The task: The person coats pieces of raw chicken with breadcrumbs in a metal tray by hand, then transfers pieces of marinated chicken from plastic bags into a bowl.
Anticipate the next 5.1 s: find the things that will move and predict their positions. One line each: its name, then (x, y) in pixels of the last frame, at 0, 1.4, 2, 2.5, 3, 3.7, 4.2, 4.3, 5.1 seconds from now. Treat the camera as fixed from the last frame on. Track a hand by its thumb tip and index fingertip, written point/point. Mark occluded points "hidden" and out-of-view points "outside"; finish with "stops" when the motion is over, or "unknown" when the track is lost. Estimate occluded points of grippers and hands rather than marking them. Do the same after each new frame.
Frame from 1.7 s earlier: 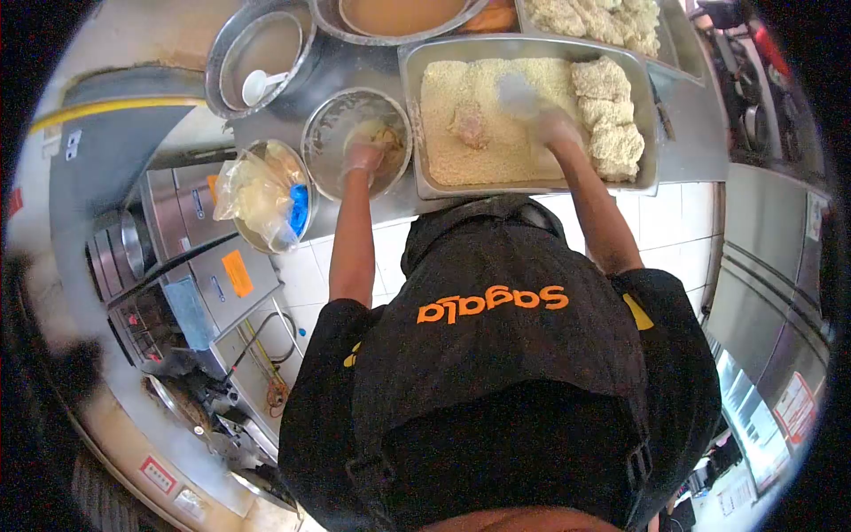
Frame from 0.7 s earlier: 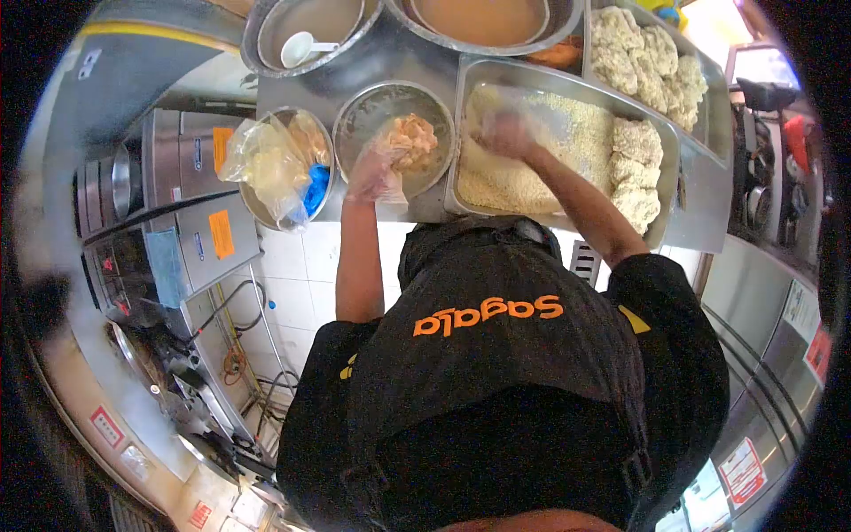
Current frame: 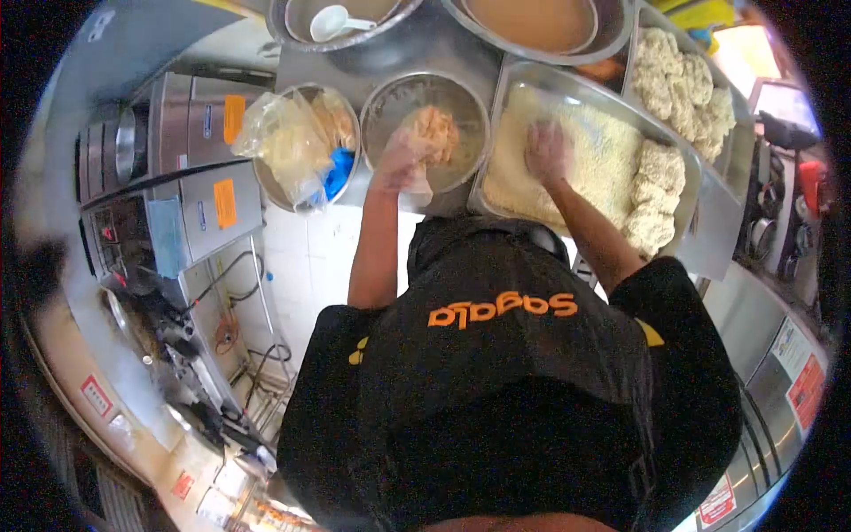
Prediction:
chicken piece: (571, 187) (571, 187) (563, 166) (571, 138) (641, 195) (656, 197) stops
chicken piece: (431, 134) (411, 112) (421, 123) (414, 123) (418, 131) (430, 130) (451, 139) (478, 140) (542, 153)
left hand: (439, 125)/(442, 117) (414, 126)/(413, 113) (411, 109)/(424, 108) (418, 135)/(422, 121) (418, 119)/(423, 114) (454, 142)/(443, 129) (466, 151)/(461, 136) (504, 161)/(494, 144) (525, 139)/(520, 137)
right hand: (526, 135)/(539, 115) (537, 195)/(539, 178) (545, 158)/(549, 151) (556, 136)/(567, 125) (627, 191)/(638, 179) (589, 164)/(583, 153) (567, 155)/(566, 147) (588, 166)/(588, 158) (594, 133)/(597, 129)

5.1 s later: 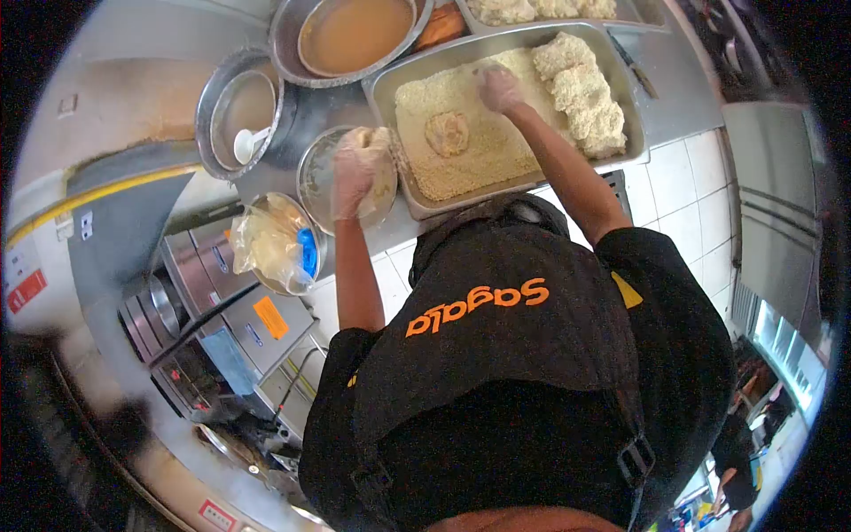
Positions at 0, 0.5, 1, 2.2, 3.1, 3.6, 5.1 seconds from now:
left hand: (380, 139)/(383, 139) (368, 207)/(367, 207) (366, 215)/(366, 211) (497, 157)/(488, 153) (421, 204)/(420, 207) stops
right hand: (480, 82)/(483, 76) (503, 116)/(508, 103) (466, 159)/(467, 170) (474, 77)/(474, 76) (430, 142)/(430, 124) (428, 154)/(428, 125) (430, 152)/(431, 142)

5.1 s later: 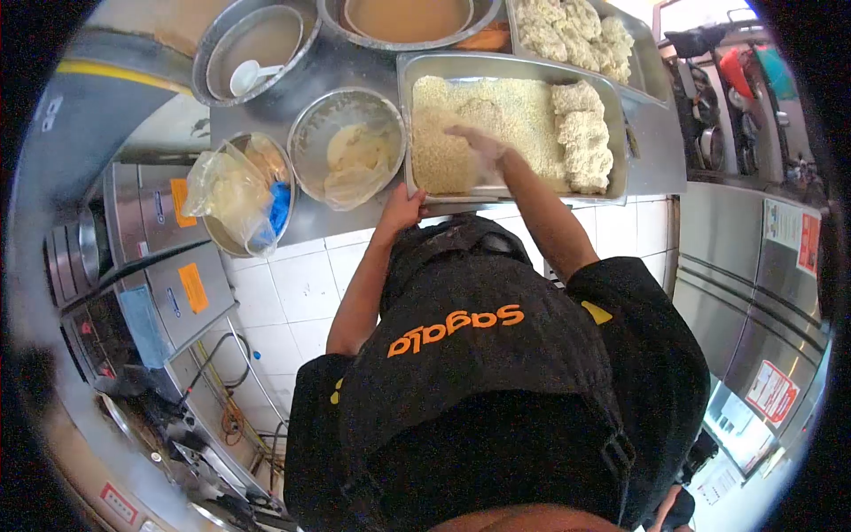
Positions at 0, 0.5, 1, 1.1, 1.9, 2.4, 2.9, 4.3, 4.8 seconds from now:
chicken piece: (480, 117) (506, 117) (532, 121) (563, 125) (595, 159) (591, 157) (587, 160) (550, 149) (515, 135)
right hand: (448, 140)/(445, 133) (489, 110)/(499, 111) (531, 126)/(542, 125) (548, 127)/(563, 127) (597, 161)/(604, 151) (594, 164)/(588, 157) (596, 172)/(587, 154) (546, 165)/(551, 150) (503, 152)/(528, 131)

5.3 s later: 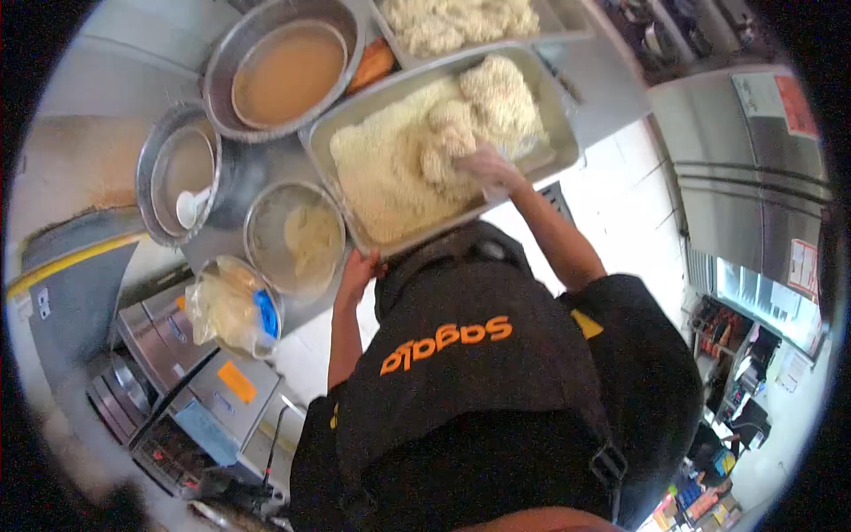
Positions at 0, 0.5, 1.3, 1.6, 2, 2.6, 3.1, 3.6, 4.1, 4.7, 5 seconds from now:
chicken piece: (449, 117) (449, 117) (449, 117) (449, 117) (449, 117) (449, 117) (449, 117) (449, 117) (424, 130) (421, 111) (468, 129)
chicken piece: (447, 157) (486, 129) outside (552, 11) stops
breaded chicken piece: hidden hidden (499, 120) (499, 120) (499, 120) (499, 120) (497, 123) (477, 134) (491, 165) stops
right hand: (459, 170)/(454, 149) (505, 137)/(496, 132) outside (548, 11)/(551, 8) (559, 6)/(558, 5) (521, 94)/(527, 90) (513, 106)/(515, 110) (485, 144)/(495, 136) (426, 120)/(426, 105) (426, 122)/(425, 116) (478, 131)/(481, 125)

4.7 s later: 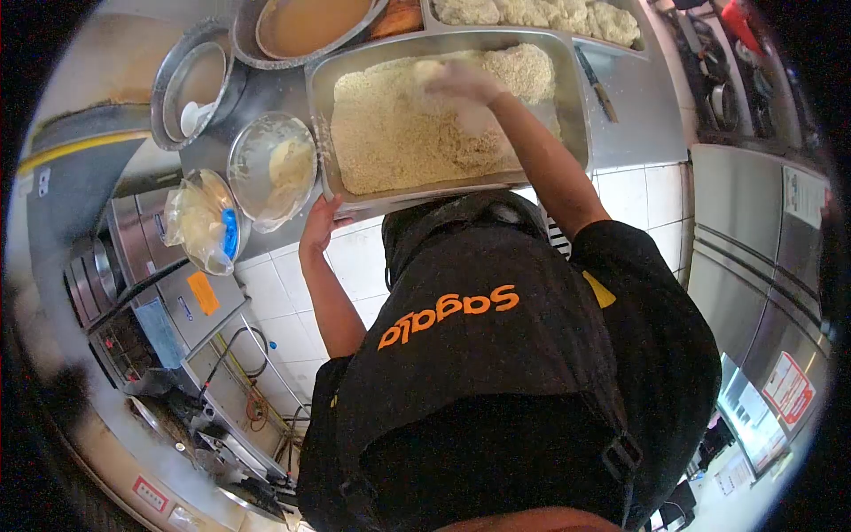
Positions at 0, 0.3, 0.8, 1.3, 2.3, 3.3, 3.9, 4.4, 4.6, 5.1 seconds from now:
chicken piece: (433, 76) (477, 107) (462, 121) (421, 142) (459, 109) (514, 113) stops
breaded chicken piece: (469, 146) (469, 146) (469, 146) (432, 162) (460, 118) (572, 19) outside stops
right hand: (428, 87)/(433, 81) (479, 110)/(487, 105) (480, 122)/(472, 121) (438, 162)/(445, 145) (468, 130)/(468, 88) (579, 37)/(588, 16) outside outside outside (572, 40)/(574, 34)

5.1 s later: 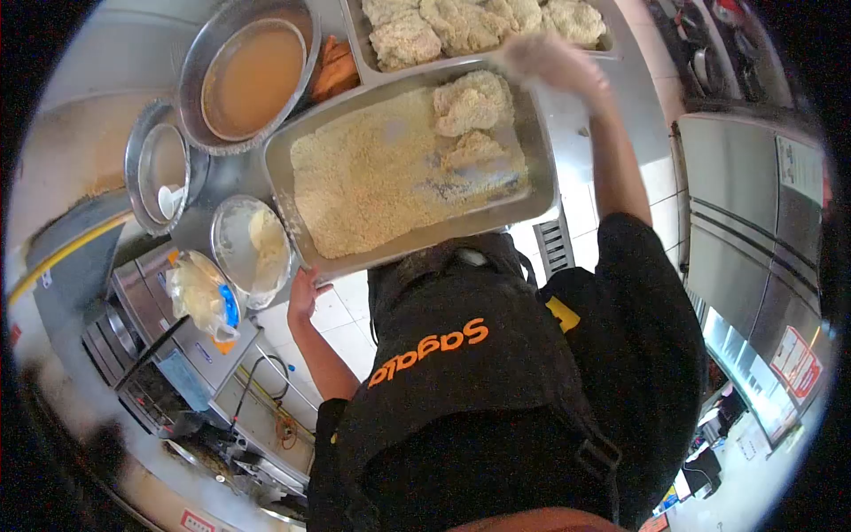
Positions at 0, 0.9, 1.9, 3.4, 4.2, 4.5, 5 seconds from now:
chicken piece: (473, 150) (465, 134) (437, 144) (396, 30) (392, 44) stops
large breaded chicken piece: (472, 102) (464, 106) (438, 132) (390, 17) (388, 37) stops
right hand: (520, 68)/(522, 58) (468, 104)/(485, 84) (452, 147)/(468, 103) (424, 16)/(430, 3) (406, 27)/(406, 12) (453, 178)/(446, 163) (444, 122)/(446, 114)

